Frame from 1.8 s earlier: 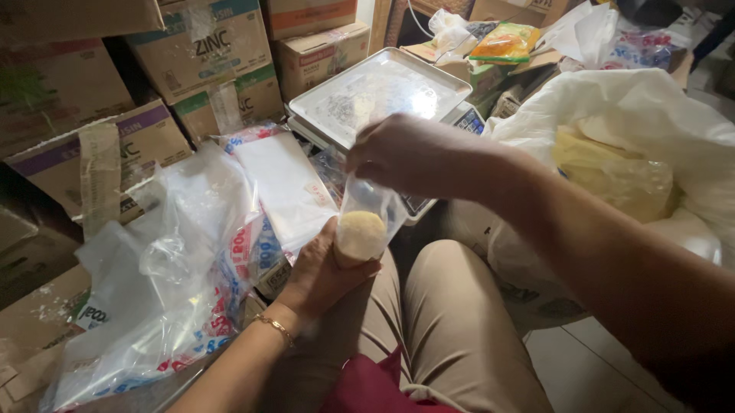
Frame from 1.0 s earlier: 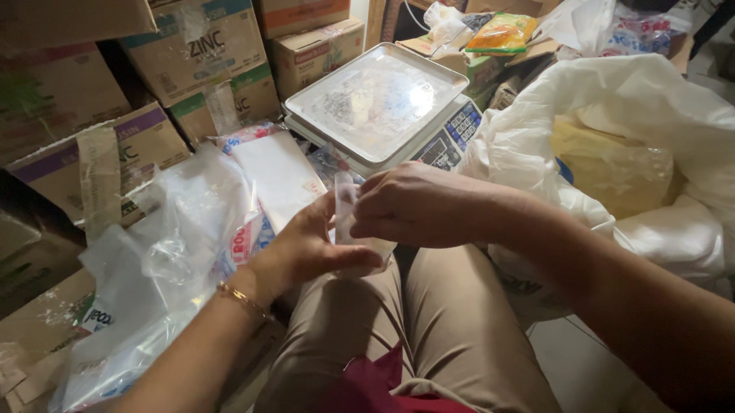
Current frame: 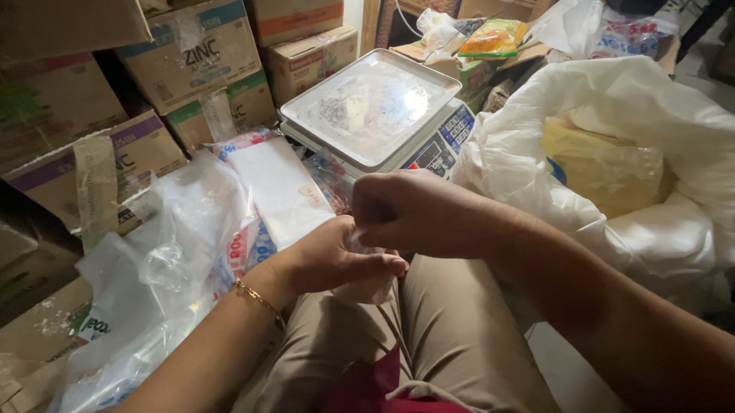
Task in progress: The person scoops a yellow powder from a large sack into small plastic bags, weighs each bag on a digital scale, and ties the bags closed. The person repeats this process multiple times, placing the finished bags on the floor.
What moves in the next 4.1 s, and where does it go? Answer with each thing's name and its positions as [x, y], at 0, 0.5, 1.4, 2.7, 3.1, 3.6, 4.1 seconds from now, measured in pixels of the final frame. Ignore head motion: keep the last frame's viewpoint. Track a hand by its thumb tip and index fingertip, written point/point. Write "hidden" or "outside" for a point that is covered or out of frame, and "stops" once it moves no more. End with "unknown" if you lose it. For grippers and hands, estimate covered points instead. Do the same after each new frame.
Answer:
small plastic bag filled with yellow powder: [364, 275] [369, 262] hidden [366, 226] [341, 274] [352, 269] [353, 243]
left hand: [392, 269]/[389, 267] [365, 206]/[374, 224] [448, 199]/[447, 207] [374, 195]/[377, 164] [374, 247]/[368, 262] [372, 234]/[379, 251] [368, 224]/[360, 216]
right hand: [368, 237]/[369, 226] [398, 196]/[384, 189] [411, 210]/[410, 208] [369, 187]/[354, 181] [355, 213]/[351, 231] [385, 223]/[377, 190] [401, 219]/[407, 238]

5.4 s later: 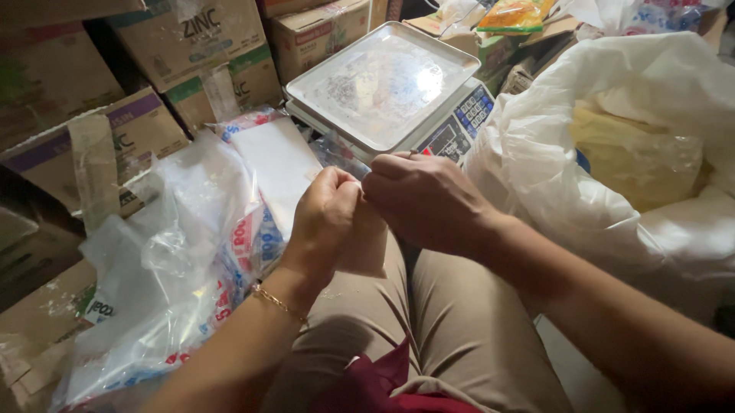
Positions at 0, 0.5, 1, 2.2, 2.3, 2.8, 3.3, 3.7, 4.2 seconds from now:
small plastic bag filled with yellow powder: [363, 241] [348, 257] [356, 256] [361, 256] [361, 257] [371, 250] [378, 248] [372, 247] [375, 254]
left hand: [350, 184]/[359, 187] [348, 205]/[353, 198] [363, 203]/[365, 201] [366, 204]/[360, 181] [364, 203]/[360, 183] [373, 206]/[385, 224] [381, 228]/[379, 204] [384, 231]/[375, 211] [380, 227]/[374, 214]
right hand: [376, 200]/[386, 199] [354, 220]/[365, 207] [370, 207]/[375, 194] [368, 216]/[385, 204] [371, 215]/[386, 204] [387, 192]/[392, 190] [388, 191]/[387, 209] [387, 198]/[385, 213] [398, 202]/[400, 211]

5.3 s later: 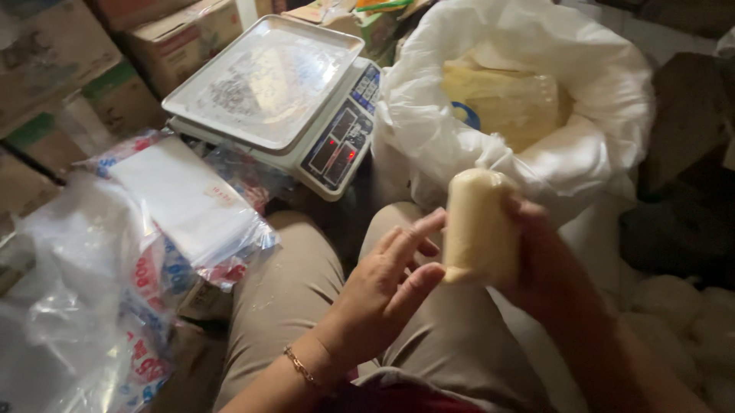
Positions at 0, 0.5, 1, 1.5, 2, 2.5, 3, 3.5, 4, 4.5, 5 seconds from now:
small plastic bag filled with yellow powder: [480, 229] [622, 290] [626, 350] [591, 329] stops
left hand: [439, 270]/[441, 216] [578, 339]/[582, 337] [591, 344]/[589, 345] [573, 339]/[577, 340] [246, 279]/[255, 261] [202, 346]/[176, 329] [404, 289]/[359, 242] [280, 296]/[210, 276] [312, 257]/[258, 216] [350, 288]/[325, 243] [384, 362]/[376, 323]
right hand: [518, 191]/[462, 201] [688, 285]/[635, 282] [732, 395]/[699, 388] [669, 334]/[653, 326] [349, 329]/[340, 320] [359, 246]/[345, 235] [368, 270]/[330, 260] [373, 264]/[342, 258] [379, 265]/[346, 259] [375, 262]/[342, 258] [374, 264]/[338, 263]

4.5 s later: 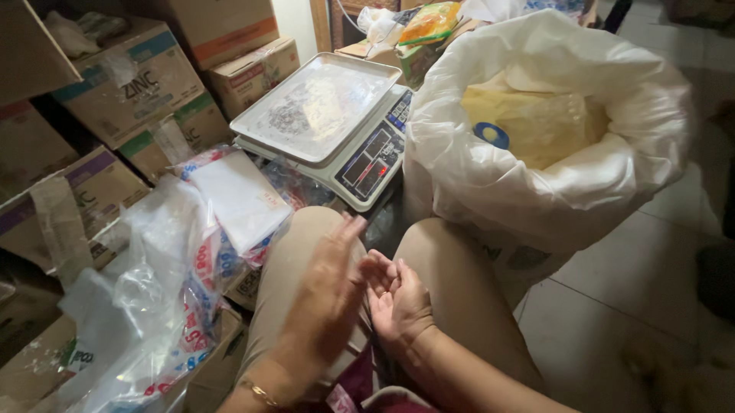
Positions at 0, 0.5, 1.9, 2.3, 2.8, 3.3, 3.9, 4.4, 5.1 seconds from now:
left hand: [365, 265]/[350, 228] [392, 340]/[391, 308] [285, 236]/[279, 220] [261, 248]/[271, 234] [279, 239]/[274, 233] [271, 242]/[261, 228] [270, 249]/[269, 233] [264, 244]/[264, 238] [260, 242]/[256, 230]
right hand: [402, 261]/[372, 254] [401, 262]/[369, 258] [465, 131]/[472, 100] [392, 229]/[381, 217] [406, 248]/[396, 240] [404, 248]/[398, 244] [400, 250]/[396, 247] stops

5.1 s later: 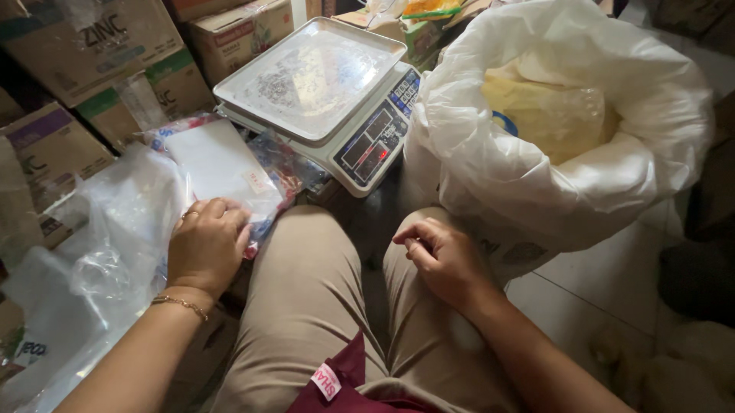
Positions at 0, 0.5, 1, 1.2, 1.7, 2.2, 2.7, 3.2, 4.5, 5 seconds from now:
empty small clear plastic bag: hidden hidden hidden hidden [232, 181] [238, 174] [351, 143] [359, 148] [373, 183] [363, 192]
pack of clear plastic bags with red and blue print: [222, 170] [226, 171] [214, 167] [220, 165] [216, 160] [204, 142] [225, 141] stops
left hand: [252, 228]/[247, 215] [252, 226]/[244, 215] [244, 217]/[248, 200] [249, 211]/[242, 208] [233, 202]/[233, 193] [231, 182]/[230, 184] [278, 96]/[291, 95] [244, 111]/[290, 130] [375, 149]/[374, 168] [361, 161]/[355, 160]
right hand: [408, 245]/[399, 241] [346, 242]/[336, 239] [301, 245]/[295, 238] [303, 243]/[296, 238] [279, 210]/[273, 197] [278, 168]/[267, 174] [413, 133]/[390, 142] [440, 135]/[432, 134] [379, 165]/[379, 163] [393, 185]/[369, 177]

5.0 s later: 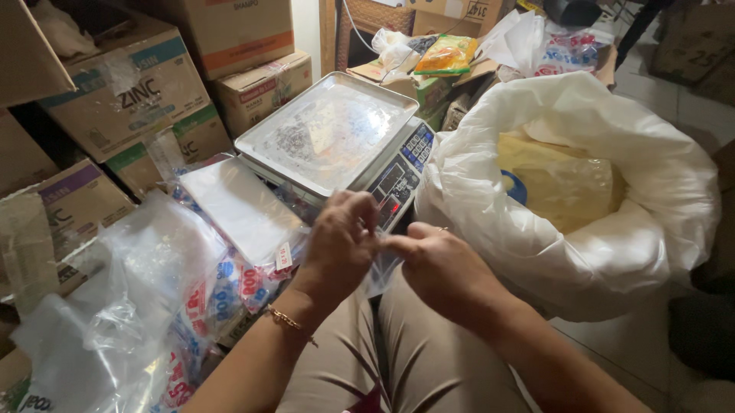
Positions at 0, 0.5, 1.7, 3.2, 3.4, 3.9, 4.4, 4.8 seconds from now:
empty small clear plastic bag: [379, 262] [415, 232] [422, 241] [413, 223] [416, 215] [435, 153] [555, 134] [553, 162]
powder-coated clear plastic bag: [565, 178] hidden [540, 165] [537, 181] [534, 173] [541, 175] [612, 161] [685, 150]
left hand: [377, 230]/[372, 230] [395, 214]/[414, 215] [407, 225]/[421, 220] [396, 225]/[407, 207] [394, 214]/[406, 198] [415, 137]/[431, 120] [535, 98]/[550, 80] [538, 159]/[544, 153]
right hand: [409, 256]/[385, 246] [527, 175]/[504, 164] [537, 190]/[569, 134] [526, 206]/[557, 185] [510, 188]/[522, 179] [529, 197]/[536, 175] [613, 186]/[587, 183] [701, 184]/[690, 147]

